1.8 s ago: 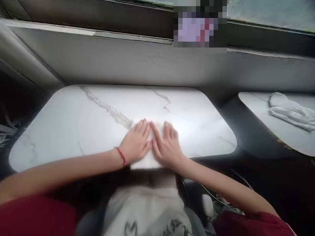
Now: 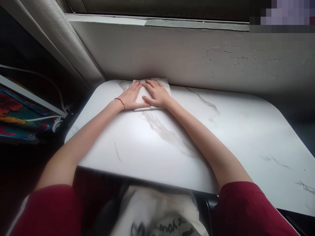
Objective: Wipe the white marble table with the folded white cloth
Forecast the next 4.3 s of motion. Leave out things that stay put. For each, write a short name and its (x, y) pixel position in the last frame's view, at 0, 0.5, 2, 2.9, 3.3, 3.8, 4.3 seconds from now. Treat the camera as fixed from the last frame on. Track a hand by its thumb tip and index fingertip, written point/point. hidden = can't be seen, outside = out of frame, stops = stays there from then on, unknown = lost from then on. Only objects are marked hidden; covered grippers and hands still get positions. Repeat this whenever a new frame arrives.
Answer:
folded white cloth: (150, 94) (145, 115) (122, 91) (127, 96) (136, 139) (149, 128) (168, 96)
left hand: (150, 107)/(144, 82) (147, 131)/(136, 102) (115, 91)/(114, 81) (119, 96)/(119, 86) (126, 139)/(127, 122) (140, 130)/(141, 113) (161, 97)/(161, 85)
right hand: (141, 97)/(142, 85) (136, 121)/(136, 104) (114, 90)/(115, 83) (121, 96)/(121, 86) (128, 139)/(128, 122) (142, 131)/(141, 114) (162, 97)/(161, 86)

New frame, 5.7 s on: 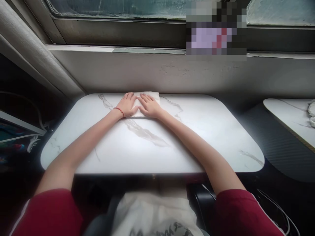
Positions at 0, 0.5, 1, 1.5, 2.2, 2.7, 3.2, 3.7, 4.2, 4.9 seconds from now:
folded white cloth: (143, 105) (160, 122) (174, 147) (173, 109) (174, 101) (177, 106) (209, 141) (206, 120) (210, 102) (212, 104)
left hand: (138, 107)/(137, 98) (154, 124)/(153, 110) (168, 149)/(167, 130) (170, 111)/(167, 100) (172, 102)/(170, 94) (173, 108)/(172, 97) (206, 146)/(202, 127) (208, 124)/(201, 109) (209, 102)/(203, 93) (209, 104)/(204, 95)
right hand: (138, 107)/(138, 97) (154, 124)/(153, 112) (170, 152)/(166, 133) (171, 111)/(166, 103) (173, 101)/(168, 95) (177, 108)/(172, 100) (210, 144)/(205, 127) (209, 122)/(200, 112) (211, 102)/(203, 95) (210, 105)/(206, 97)

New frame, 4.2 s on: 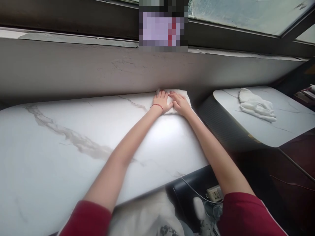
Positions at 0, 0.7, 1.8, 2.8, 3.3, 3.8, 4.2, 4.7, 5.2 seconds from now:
folded white cloth: (173, 102) (175, 104) (164, 128) (146, 105) (152, 134) (137, 157) (119, 126) (106, 112) (105, 115)
left hand: (172, 103)/(166, 93) (172, 105)/(167, 95) (162, 132)/(155, 116) (144, 109)/(139, 98) (151, 141)/(143, 123) (133, 168)/(125, 144) (114, 133)/(109, 118) (102, 117)/(96, 105) (100, 120)/(93, 109)
right hand: (174, 102)/(167, 95) (174, 105)/(169, 97) (164, 130)/(157, 119) (146, 107)/(141, 98) (153, 136)/(144, 124) (136, 162)/(125, 145) (117, 129)/(112, 118) (104, 115)/(99, 106) (104, 117)/(97, 109)

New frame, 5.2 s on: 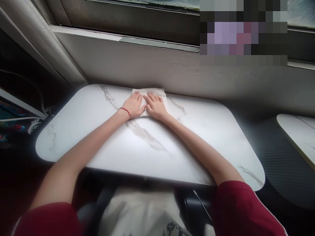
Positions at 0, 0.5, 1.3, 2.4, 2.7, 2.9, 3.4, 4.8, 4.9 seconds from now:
folded white cloth: (148, 103) (146, 139) (119, 142) (108, 125) (109, 100) (104, 94) (86, 119) (121, 97) (122, 97)
left hand: (144, 106)/(141, 95) (136, 140)/(138, 125) (110, 145)/(110, 132) (102, 127)/(101, 114) (102, 100)/(101, 93) (95, 92)/(96, 86) (74, 115)/(77, 107) (114, 95)/(114, 87) (115, 95)/(116, 87)
right hand: (147, 104)/(144, 96) (138, 142)/(138, 126) (112, 151)/(109, 133) (103, 128)/(100, 116) (103, 102)/(102, 94) (96, 93)/(97, 88) (73, 121)/(80, 107) (115, 99)/(115, 89) (116, 99)/(116, 89)

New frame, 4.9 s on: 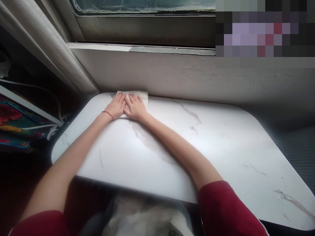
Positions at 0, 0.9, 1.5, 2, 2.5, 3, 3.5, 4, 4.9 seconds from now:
folded white cloth: (131, 105) (139, 162) (141, 139) (152, 111) (155, 106) (154, 106) (161, 131) (174, 175) (191, 117)
left hand: (125, 103)/(125, 95) (135, 165)/(138, 142) (150, 141)/(142, 117) (159, 114)/(152, 98) (162, 106)/(155, 94) (161, 107)/(155, 95) (170, 137)/(167, 115) (194, 201)/(186, 152) (206, 121)/(196, 107)
right hand: (126, 107)/(125, 97) (135, 174)/(130, 151) (138, 146)/(131, 130) (147, 117)/(143, 107) (150, 110)/(147, 104) (151, 111)/(147, 103) (159, 137)/(153, 124) (171, 188)/(160, 161) (191, 123)/(183, 113)

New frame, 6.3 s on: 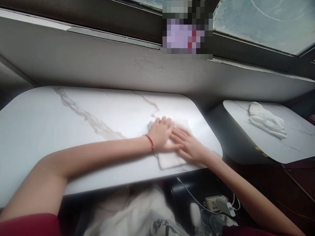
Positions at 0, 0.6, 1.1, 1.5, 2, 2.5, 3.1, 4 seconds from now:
folded white cloth: (171, 142) (185, 129) (180, 107) (182, 102) (184, 104) (195, 133) (174, 126) (154, 104)
left hand: (183, 147)/(173, 124) (196, 128)/(186, 115) (189, 102)/(181, 99) (191, 95)/(184, 95) (191, 98)/(185, 96) (208, 132)/(199, 121) (184, 122)/(177, 112) (161, 99)/(155, 94)
right hand: (175, 147)/(163, 133) (188, 127)/(178, 121) (182, 104)/(174, 103) (185, 98)/(178, 98) (185, 100)/(178, 101) (198, 134)/(190, 124) (176, 124)/(167, 115) (157, 102)/(149, 98)

